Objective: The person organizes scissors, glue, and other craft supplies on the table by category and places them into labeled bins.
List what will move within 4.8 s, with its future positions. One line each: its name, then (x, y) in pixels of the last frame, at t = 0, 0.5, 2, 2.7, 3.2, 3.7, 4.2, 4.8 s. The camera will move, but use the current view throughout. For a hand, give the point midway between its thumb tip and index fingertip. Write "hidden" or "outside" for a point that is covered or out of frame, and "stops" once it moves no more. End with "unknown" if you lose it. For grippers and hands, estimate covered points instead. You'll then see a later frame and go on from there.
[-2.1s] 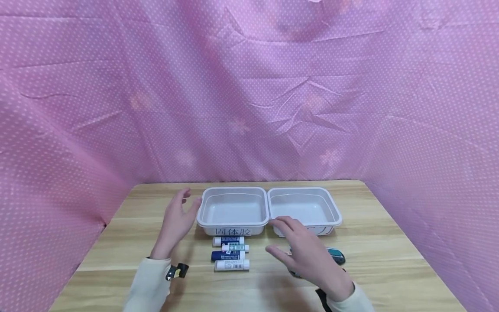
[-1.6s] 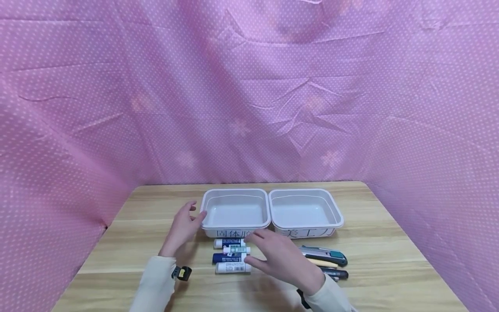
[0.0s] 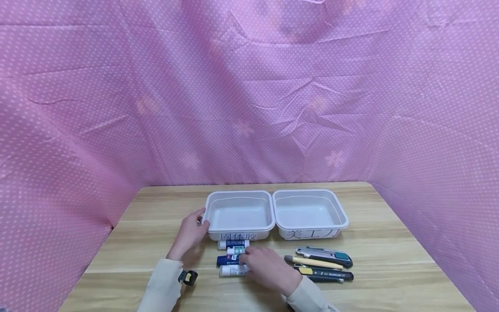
white glue stick: (236, 270) (236, 271) (235, 257) (245, 227) (251, 217) (257, 208) (258, 200) (256, 205)
right hand: (241, 270) (241, 270) (239, 255) (248, 229) (254, 219) (260, 211) (260, 203) (258, 207)

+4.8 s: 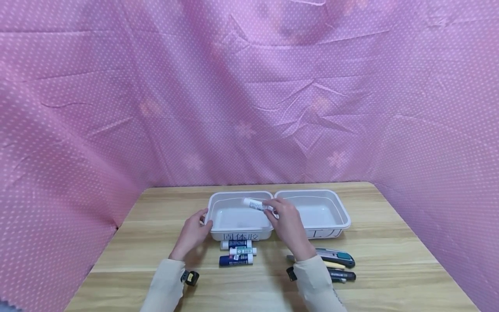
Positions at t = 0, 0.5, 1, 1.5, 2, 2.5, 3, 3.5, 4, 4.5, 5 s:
white glue stick: (258, 205) (256, 210) (255, 216) (262, 221) stops
dark blue glue stick with blue cap: (236, 260) (236, 260) (236, 260) (236, 260) (236, 260) (236, 260) (236, 260) (238, 288) (237, 283) (240, 279) (240, 278)
blue glue stick with white cap: (236, 244) (236, 244) (236, 244) (236, 244) (236, 244) (236, 244) (236, 244) (237, 260) (236, 261) (236, 250) (236, 250)
right hand: (260, 208) (258, 212) (257, 215) (257, 218) (260, 218) (258, 218) (230, 264) (230, 286) (230, 283) (235, 278) (236, 276)

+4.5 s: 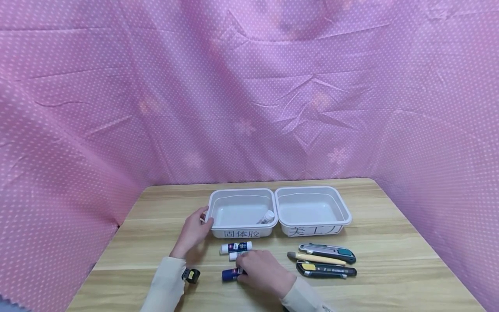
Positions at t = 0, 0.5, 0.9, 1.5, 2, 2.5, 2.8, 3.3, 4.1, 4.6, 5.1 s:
dark blue glue stick with blue cap: (238, 274) (238, 273) (238, 273) (239, 272) (240, 271) (239, 261) (240, 252) (250, 216) (252, 204) (251, 209) (250, 210)
right hand: (235, 275) (237, 273) (237, 273) (237, 271) (236, 271) (236, 262) (237, 253) (245, 223) (250, 213) stops

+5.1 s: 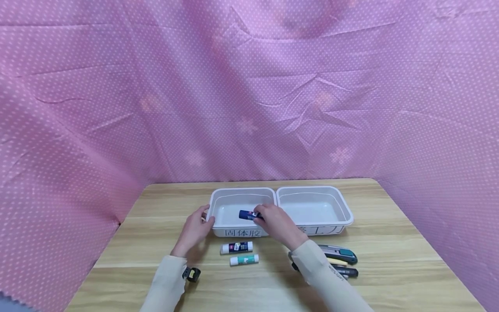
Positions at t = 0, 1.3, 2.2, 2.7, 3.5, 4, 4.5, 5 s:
right hand: (250, 217) (249, 217) (250, 219) (250, 219) (247, 227) (245, 235) (240, 244) (239, 249)

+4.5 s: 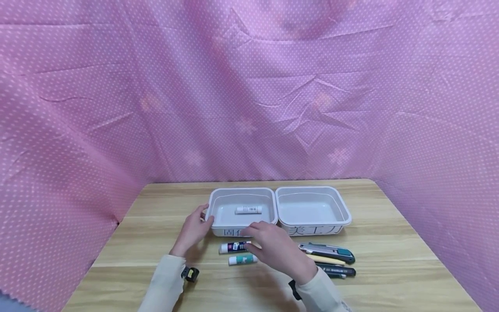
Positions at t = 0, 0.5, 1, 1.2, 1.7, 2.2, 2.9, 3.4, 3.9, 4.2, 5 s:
small green and white glue stick: (243, 259) (243, 259) (243, 259) (243, 259) (242, 258) (243, 258) (246, 262) (246, 262) (246, 263) (245, 259) (243, 241)
right hand: (238, 241) (237, 246) (237, 254) (238, 256) (238, 258) (239, 262) (246, 265) (246, 266) (245, 263) (244, 260) (241, 242)

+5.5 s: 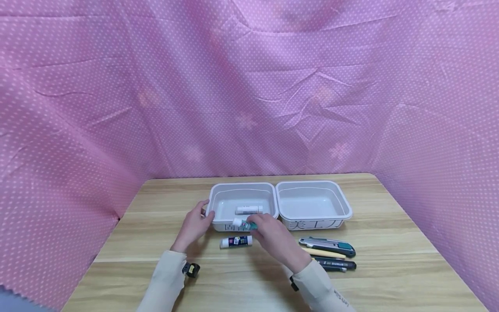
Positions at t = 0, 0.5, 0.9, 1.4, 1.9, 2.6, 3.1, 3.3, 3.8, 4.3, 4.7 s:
small green and white glue stick: (248, 225) (260, 215) (265, 212) (267, 214) (265, 217) (267, 217) (267, 219) (264, 220) hidden hidden hidden
right hand: (245, 227) (257, 218) (264, 215) (263, 216) (262, 217) (260, 217) (259, 220) (257, 221) (248, 228) (236, 239) (235, 244)

